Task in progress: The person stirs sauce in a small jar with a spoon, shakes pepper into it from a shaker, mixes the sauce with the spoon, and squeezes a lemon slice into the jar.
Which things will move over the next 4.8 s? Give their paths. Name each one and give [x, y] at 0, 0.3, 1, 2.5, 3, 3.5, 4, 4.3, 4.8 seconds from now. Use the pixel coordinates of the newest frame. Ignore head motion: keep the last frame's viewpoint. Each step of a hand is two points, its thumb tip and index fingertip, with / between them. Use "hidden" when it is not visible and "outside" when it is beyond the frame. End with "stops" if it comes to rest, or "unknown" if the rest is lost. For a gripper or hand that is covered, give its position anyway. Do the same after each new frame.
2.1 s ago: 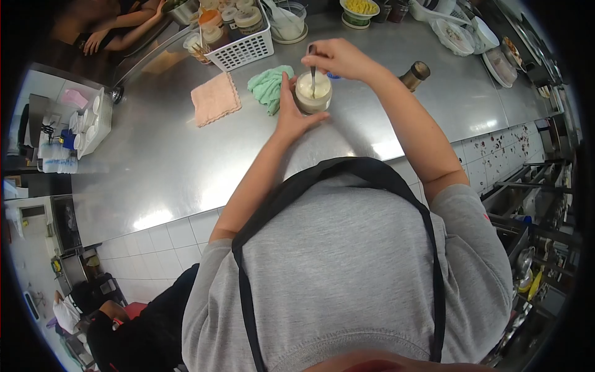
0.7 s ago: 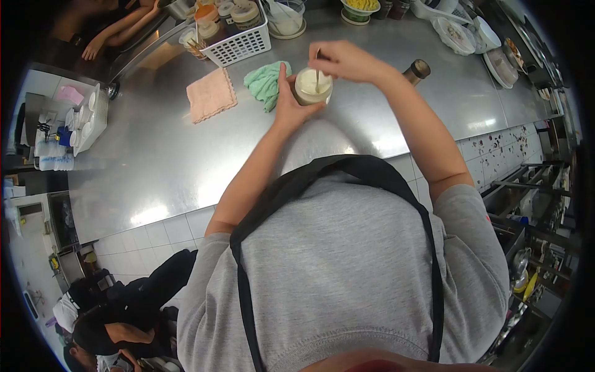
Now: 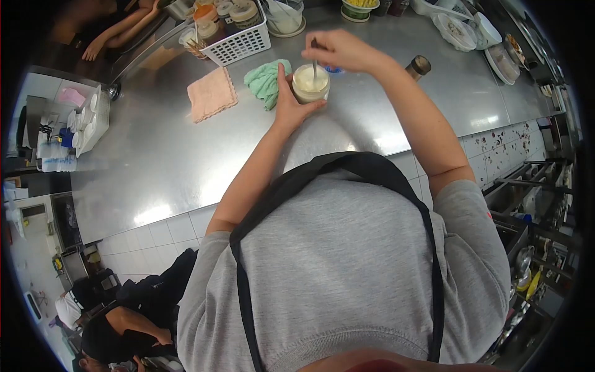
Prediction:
metal spoon: [314, 65] [315, 73] [327, 72] [336, 56] [331, 76] [331, 63] [326, 58] [318, 71] [319, 66]
left hand: [322, 104]/[277, 64] [325, 107]/[280, 65] [330, 107]/[285, 66] [331, 108]/[288, 69] stops
right hand: [303, 57]/[312, 57] [302, 63]/[312, 62] [320, 60]/[329, 62] [344, 46]/[340, 51] [330, 66]/[331, 69] [327, 54]/[330, 58] [318, 51]/[322, 56] [312, 66]/[315, 68] [312, 55]/[319, 62]

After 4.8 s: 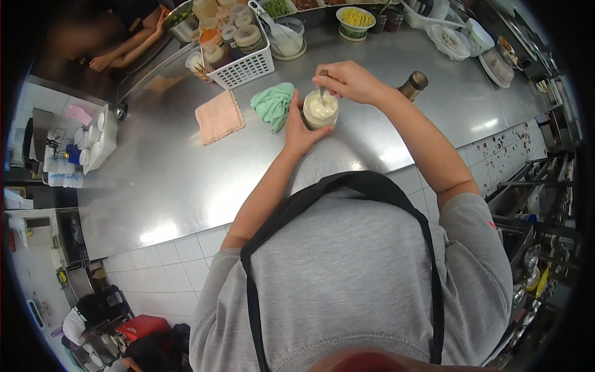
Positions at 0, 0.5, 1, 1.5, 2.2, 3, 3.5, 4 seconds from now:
metal spoon: [323, 90] [326, 92] [327, 88] [321, 97] [326, 98] [327, 99] [334, 85] [325, 101]
right hand: [315, 80]/[322, 86] [319, 79]/[326, 83] [319, 77]/[327, 84] [315, 91]/[321, 90] [325, 93]/[328, 94] [325, 89]/[331, 94] [326, 77]/[330, 83] [318, 86]/[326, 88]

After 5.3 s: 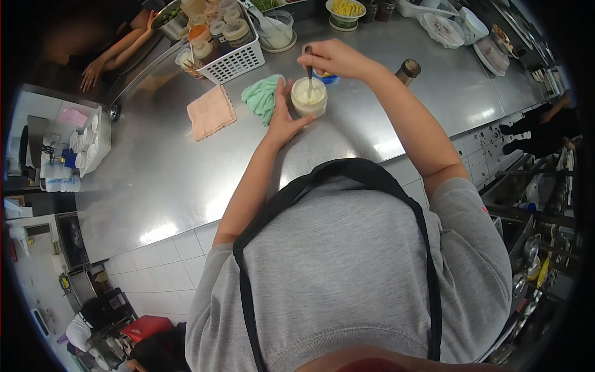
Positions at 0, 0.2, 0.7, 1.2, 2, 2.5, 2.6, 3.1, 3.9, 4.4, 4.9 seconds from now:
metal spoon: [310, 74] [306, 83] [306, 69] [311, 82] [311, 82] [311, 82] [311, 82] [312, 73] [310, 73] [317, 77] [328, 70]
right hand: [298, 67]/[308, 70] [294, 74]/[304, 76] [293, 62]/[304, 67] [358, 18]/[365, 5] unknown

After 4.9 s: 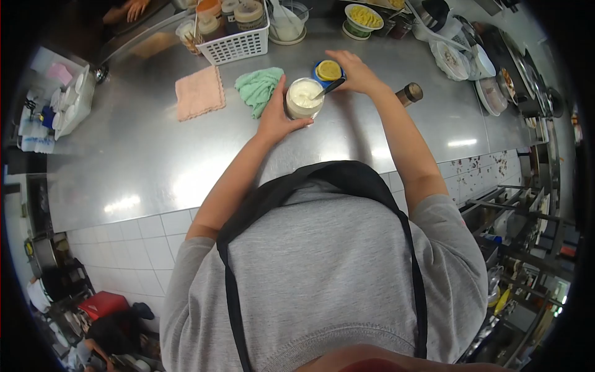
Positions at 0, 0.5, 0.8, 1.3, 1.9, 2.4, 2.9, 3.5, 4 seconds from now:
lemon slice: [329, 70] [332, 70] [349, 39] [317, 32] [315, 41] [320, 53] [321, 57] stops
left hand: [311, 124]/[283, 77] [317, 120]/[284, 73] [321, 103]/[289, 55] [311, 33]/[311, 28] [308, 39]/[308, 37] [314, 55]/[310, 50] [314, 60]/[311, 56] stops
right hand: [334, 83]/[331, 52] [336, 76]/[335, 65] [350, 45]/[351, 38] [317, 38]/[318, 31] [320, 45]/[320, 39] [319, 59]/[323, 52] [321, 61]/[326, 54] stops

